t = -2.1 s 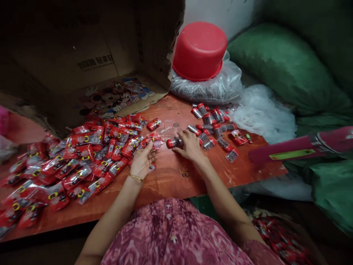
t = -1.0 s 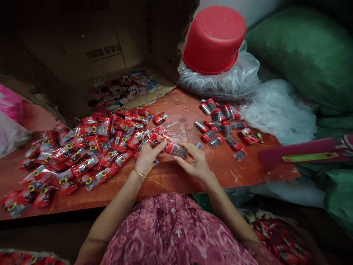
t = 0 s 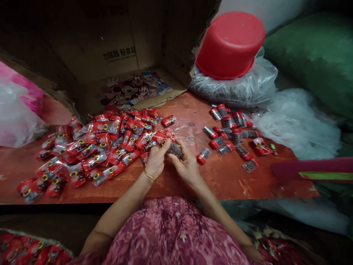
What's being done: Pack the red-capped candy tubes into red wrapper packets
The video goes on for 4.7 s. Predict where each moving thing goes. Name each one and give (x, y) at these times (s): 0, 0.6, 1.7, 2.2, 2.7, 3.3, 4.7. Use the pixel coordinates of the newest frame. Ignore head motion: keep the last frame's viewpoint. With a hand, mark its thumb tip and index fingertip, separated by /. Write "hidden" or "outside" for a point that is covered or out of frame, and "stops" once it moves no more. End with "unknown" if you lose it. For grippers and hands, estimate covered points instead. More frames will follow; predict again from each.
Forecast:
red-capped candy tube: (174, 149) (164, 151) hidden hidden hidden hidden hidden
red-capped candy tube: (203, 156) (203, 156) (203, 156) (203, 156) (203, 156) (204, 158) (188, 159)
red wrapper packet: hidden hidden (172, 134) (179, 132) (188, 143) (187, 143) (180, 146)
left hand: (174, 139)/(175, 143) (169, 142)/(168, 148) (175, 137)/(174, 136) (181, 135)/(180, 134) (196, 146)/(188, 148) (191, 142)/(181, 146) (194, 151)/(190, 154)
right hand: (172, 155)/(175, 139) (167, 153)/(167, 146) (202, 153)/(200, 152) (197, 144)/(190, 141) (195, 144)/(189, 149) (217, 159)/(208, 151) (193, 157)/(187, 157)

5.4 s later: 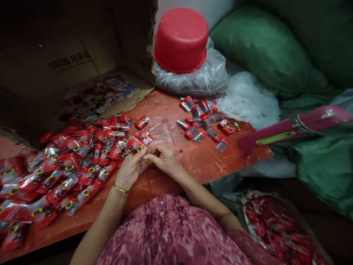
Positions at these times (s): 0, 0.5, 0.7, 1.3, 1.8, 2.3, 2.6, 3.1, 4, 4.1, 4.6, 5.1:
red-capped candy tube: (191, 132) (176, 142) (173, 146) (178, 142) (178, 142) (178, 143) (177, 146) (173, 160) (168, 157) (166, 158) (160, 158) (149, 155)
red wrapper packet: hidden (145, 139) (146, 136) (152, 138) (153, 141) (153, 143) (155, 146) (153, 146) (154, 145) (152, 145) (147, 147) (139, 144)
left hand: (147, 147)/(147, 150) (138, 136)/(136, 134) (151, 140)/(150, 138) (151, 136)/(152, 136) (158, 148)/(156, 151) (155, 143)/(151, 147) (157, 144)/(155, 149) (156, 144)/(154, 148) (163, 150)/(159, 152) (163, 150)/(160, 151) (158, 148)/(160, 148) (149, 147)/(153, 147)
right hand: (145, 153)/(151, 155) (171, 144)/(177, 138) (169, 147)/(174, 138) (161, 145)/(157, 143) (160, 146)/(158, 152) (179, 145)/(175, 135) (178, 150)/(179, 145) (174, 169)/(173, 155) (166, 164)/(165, 155) (164, 164)/(163, 156) (156, 164)/(155, 156) (153, 162)/(152, 151)

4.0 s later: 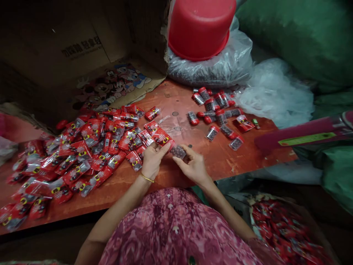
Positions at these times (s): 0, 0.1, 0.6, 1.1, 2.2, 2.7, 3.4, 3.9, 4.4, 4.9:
red-capped candy tube: (177, 151) (175, 151) (168, 152) (157, 147) hidden hidden hidden hidden hidden hidden
red wrapper packet: (163, 138) (161, 137) (156, 139) (148, 135) (89, 128) hidden hidden hidden hidden hidden
red-capped candy tube: (193, 118) (193, 118) (193, 118) (193, 118) (192, 115) (187, 133) stops
red wrapper packet: hidden hidden hidden hidden (153, 128) (155, 129) (157, 129) (164, 128) (166, 131) (166, 136)
left hand: (172, 143)/(167, 145) (173, 143)/(169, 144) (168, 141)/(169, 141) (158, 139)/(162, 139) (97, 136)/(91, 145) (157, 131)/(157, 129) (160, 132)/(159, 130) (161, 128)/(163, 127) (170, 132)/(170, 138) (169, 132)/(164, 136)
right hand: (174, 158)/(174, 148) (172, 157)/(171, 149) (164, 157)/(163, 149) (161, 155)/(161, 144) (189, 122)/(192, 115) (181, 142)/(186, 135) (177, 145)/(175, 141) (168, 132)/(164, 133) (174, 132)/(174, 144) (194, 133)/(183, 126)

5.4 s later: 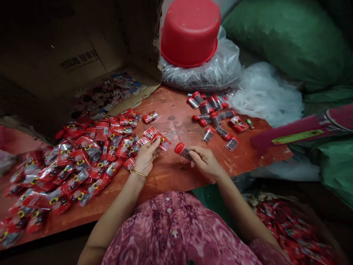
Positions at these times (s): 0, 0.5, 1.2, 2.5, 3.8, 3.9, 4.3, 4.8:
red-capped candy tube: (184, 151) (173, 156) (169, 155) hidden hidden hidden hidden hidden
red wrapper packet: hidden hidden hidden hidden (171, 127) (176, 127) (170, 131) (168, 137)
left hand: (163, 138)/(161, 143) (166, 143)/(165, 146) (171, 144)/(168, 147) (161, 135)/(159, 134) (165, 136)/(161, 145) (162, 138)/(159, 143) (165, 134)/(166, 138) (177, 136)/(172, 140)
right hand: (189, 151)/(183, 153) (179, 155)/(175, 157) (172, 150)/(169, 154) (189, 141)/(189, 133) (178, 130)/(174, 139) (180, 129)/(177, 138) (177, 132)/(172, 137) (176, 137)/(171, 145)

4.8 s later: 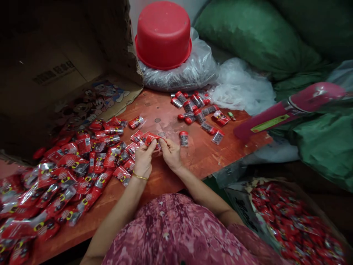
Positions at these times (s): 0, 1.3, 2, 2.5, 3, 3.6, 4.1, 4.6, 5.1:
red-capped candy tube: (184, 138) (167, 158) (159, 158) hidden hidden hidden hidden hidden hidden
red wrapper packet: hidden hidden (148, 139) (148, 139) (148, 139) (148, 139) (150, 139) (155, 138) (153, 140)
red-capped candy tube: (208, 128) (208, 128) (208, 128) (208, 128) (205, 126) (179, 135) stops
left hand: (160, 140)/(157, 143) (150, 141)/(152, 148) (162, 151)/(161, 154) (155, 144)/(153, 151) unknown
right hand: (161, 140)/(158, 148) (179, 154)/(175, 166) (171, 149)/(163, 166) (153, 148)/(159, 152) (201, 128)/(205, 123) (185, 139)/(181, 134) (153, 139)/(151, 141) (155, 139)/(154, 140) (159, 142)/(156, 145)

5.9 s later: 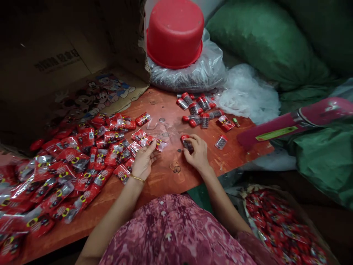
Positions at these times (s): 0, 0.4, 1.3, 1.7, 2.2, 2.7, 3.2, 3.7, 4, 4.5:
red wrapper packet: (157, 144) (158, 145) (155, 139) (149, 139) (144, 131) (136, 120) (128, 110) stops
red-capped candy tube: (187, 144) (185, 146) (168, 153) (161, 148) hidden hidden hidden hidden hidden hidden
red-capped candy tube: (204, 121) (204, 121) (204, 121) (204, 121) (204, 121) (205, 122) (194, 137) (194, 139) (197, 140) (197, 140)
red wrapper packet: hidden hidden hidden hidden hidden (140, 138) (145, 137) (148, 138) (150, 135) (159, 142)
left hand: (159, 140)/(157, 146) (157, 141)/(157, 146) (164, 147)/(160, 148) (161, 143)/(160, 147) (153, 134)/(152, 139) unknown
right hand: (183, 147)/(184, 140) (183, 150)/(183, 148) (166, 155)/(165, 156) (161, 152)/(161, 151) (154, 142)/(155, 144) (204, 127)/(212, 118) (193, 142)/(194, 133) (191, 143)/(192, 136) (167, 143)/(163, 141) (169, 139)/(166, 147)

